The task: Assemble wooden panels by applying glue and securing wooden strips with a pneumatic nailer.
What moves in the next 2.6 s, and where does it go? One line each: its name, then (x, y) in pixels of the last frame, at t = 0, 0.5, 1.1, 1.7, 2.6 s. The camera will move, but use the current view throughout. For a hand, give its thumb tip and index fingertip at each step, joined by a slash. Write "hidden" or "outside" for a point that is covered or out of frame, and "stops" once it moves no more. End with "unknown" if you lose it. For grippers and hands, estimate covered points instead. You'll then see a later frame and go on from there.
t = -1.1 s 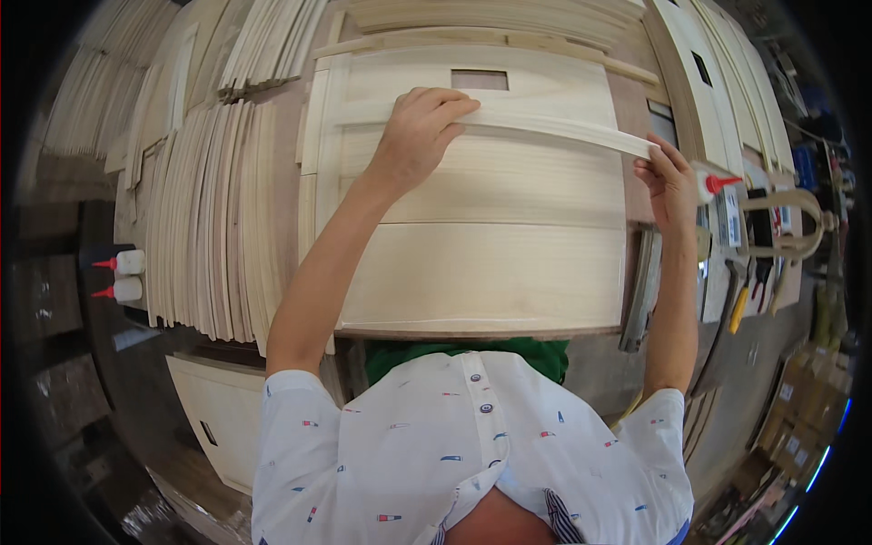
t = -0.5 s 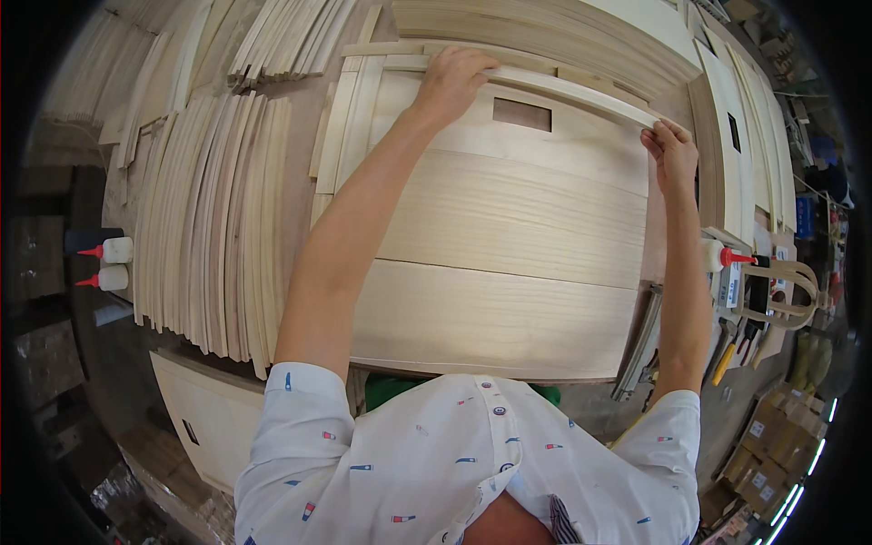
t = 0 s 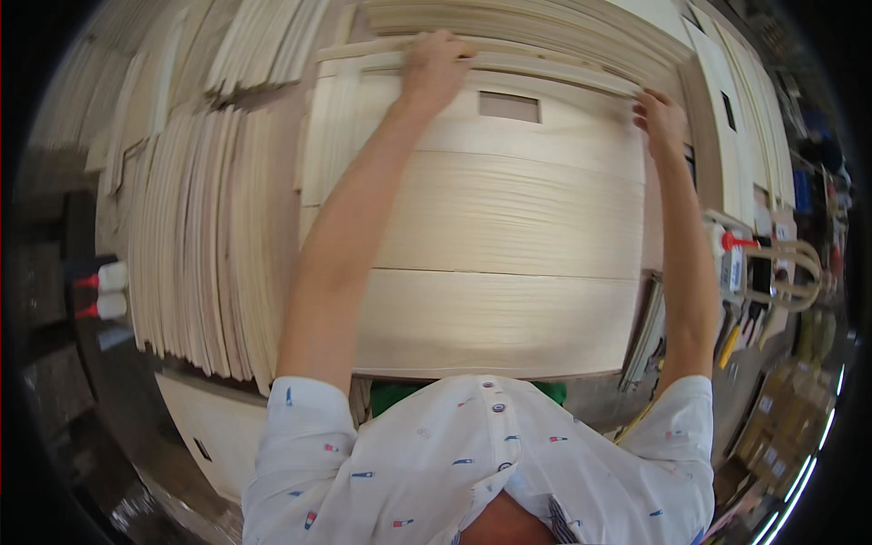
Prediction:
long pale wooden strip: (525, 67) (517, 73) (511, 69) (484, 65) (486, 68)
olive-green pneumatic nailer: (650, 322) (650, 322) (650, 322) (666, 310) (677, 149)
left hand: (462, 64)/(467, 55) (450, 71)/(455, 61) (442, 67)/(448, 57) (561, 87)/(561, 77) (563, 86)/(559, 62)
right hand: (637, 93)/(636, 90) (631, 103)/(629, 101) (671, 146)/(668, 137) (671, 318)/(675, 310) (673, 114)/(672, 123)

